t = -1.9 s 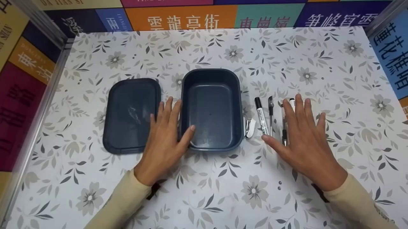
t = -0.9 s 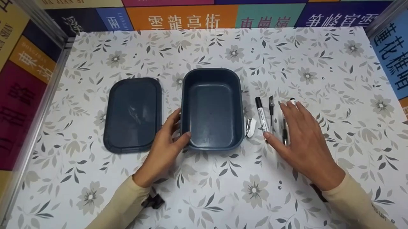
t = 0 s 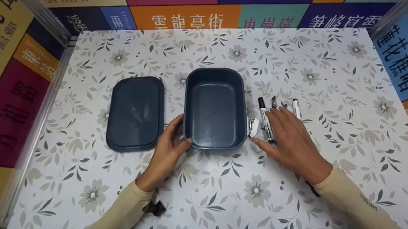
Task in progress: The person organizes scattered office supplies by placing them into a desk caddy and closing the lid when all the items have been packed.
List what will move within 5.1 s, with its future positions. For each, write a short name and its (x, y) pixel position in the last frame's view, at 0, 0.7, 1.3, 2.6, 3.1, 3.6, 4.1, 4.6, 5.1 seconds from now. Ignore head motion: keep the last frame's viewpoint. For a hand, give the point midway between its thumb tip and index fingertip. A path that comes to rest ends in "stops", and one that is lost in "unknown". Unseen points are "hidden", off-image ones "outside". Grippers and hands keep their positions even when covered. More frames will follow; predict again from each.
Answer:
small white stapler: (253, 128) (253, 128) (253, 128) (260, 116) (259, 110) (251, 109) (242, 106) (235, 103) (228, 99)
right hand: (264, 123) (262, 124) (258, 126) (265, 117) (264, 111) (256, 109) (246, 106) (240, 103) (233, 98)

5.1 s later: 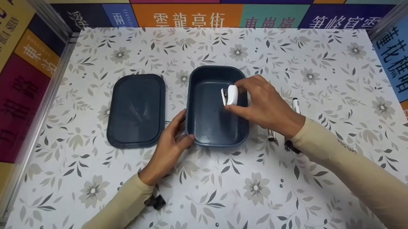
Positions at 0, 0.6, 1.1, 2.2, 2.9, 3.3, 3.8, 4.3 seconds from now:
small white stapler: (229, 96) (220, 90) (211, 90) (200, 95) (200, 97) stops
right hand: (234, 96) (225, 93) (217, 91) (206, 96) (206, 98) (206, 95) (217, 80) (236, 78)

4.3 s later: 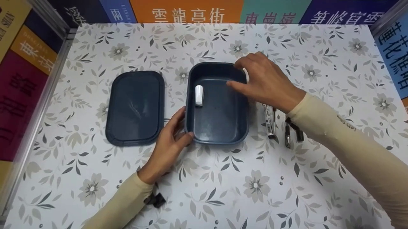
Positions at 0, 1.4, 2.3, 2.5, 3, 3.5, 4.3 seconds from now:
white marker with black cap: (268, 116) (268, 116) (267, 116) (267, 116) (268, 113) (267, 106) (258, 93)
right hand: (236, 74) (264, 94) (269, 107) (270, 105) (271, 104) (269, 96) (261, 82)

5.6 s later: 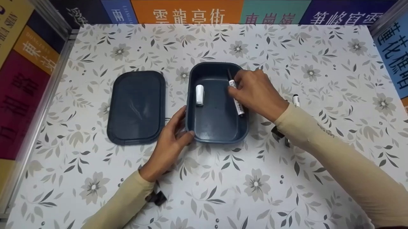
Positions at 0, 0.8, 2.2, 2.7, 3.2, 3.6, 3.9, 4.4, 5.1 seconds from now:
white marker with black cap: (235, 92) (222, 95) (211, 105) stops
right hand: (239, 85) (227, 88) (221, 92) (220, 90) (226, 88) (234, 86) (240, 87) (251, 89) (265, 96)

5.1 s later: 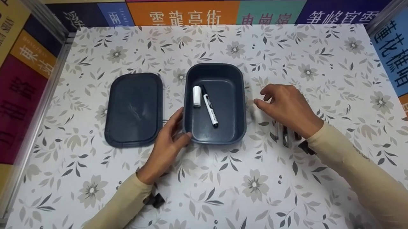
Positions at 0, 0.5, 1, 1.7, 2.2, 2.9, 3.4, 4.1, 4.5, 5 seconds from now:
clear pen with black cap: (277, 127) (277, 127) (276, 116) (275, 115) (275, 114) (276, 113) (274, 109) (269, 103) (262, 103) (251, 102)
right hand: (262, 96) (274, 105) (278, 105) (278, 108) (277, 107) (278, 110) (276, 105) (271, 98) (264, 96) (252, 95)

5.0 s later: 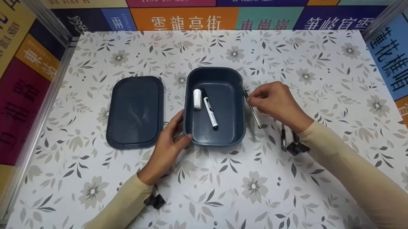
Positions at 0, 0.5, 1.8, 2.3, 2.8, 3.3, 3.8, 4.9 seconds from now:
clear pen with black cap: (251, 104) (243, 103) (231, 100) (222, 108) stops
right hand: (252, 98) (244, 97) (233, 93) (229, 93) (230, 92) (241, 88) (257, 89) (286, 107)

